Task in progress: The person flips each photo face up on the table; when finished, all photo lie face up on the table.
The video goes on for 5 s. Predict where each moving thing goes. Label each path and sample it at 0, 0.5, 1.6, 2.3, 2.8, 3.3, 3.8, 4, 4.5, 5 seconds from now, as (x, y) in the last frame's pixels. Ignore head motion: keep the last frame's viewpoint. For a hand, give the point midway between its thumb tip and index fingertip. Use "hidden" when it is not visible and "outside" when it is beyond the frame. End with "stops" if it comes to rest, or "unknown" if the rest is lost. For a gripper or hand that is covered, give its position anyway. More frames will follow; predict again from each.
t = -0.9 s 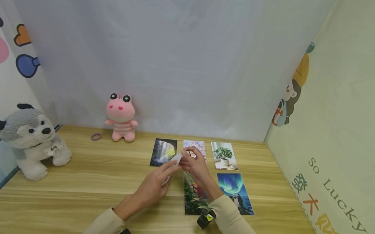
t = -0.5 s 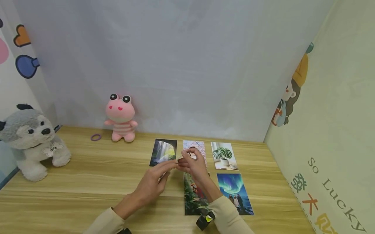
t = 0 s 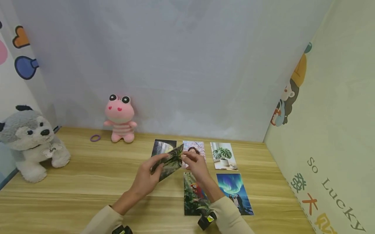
jungle fern photo: (168, 162) (165, 159) (169, 167) (165, 180) (162, 180) (162, 181) (161, 187) (160, 189) (157, 193) (158, 192)
left hand: (166, 157) (157, 148) (157, 145) (162, 152) (159, 154) (158, 155) (157, 160) (155, 165) (153, 174) (154, 174)
right hand: (181, 151) (179, 153) (181, 155) (176, 159) (175, 163) (176, 173) (175, 178) (174, 178) (171, 182) (170, 182)

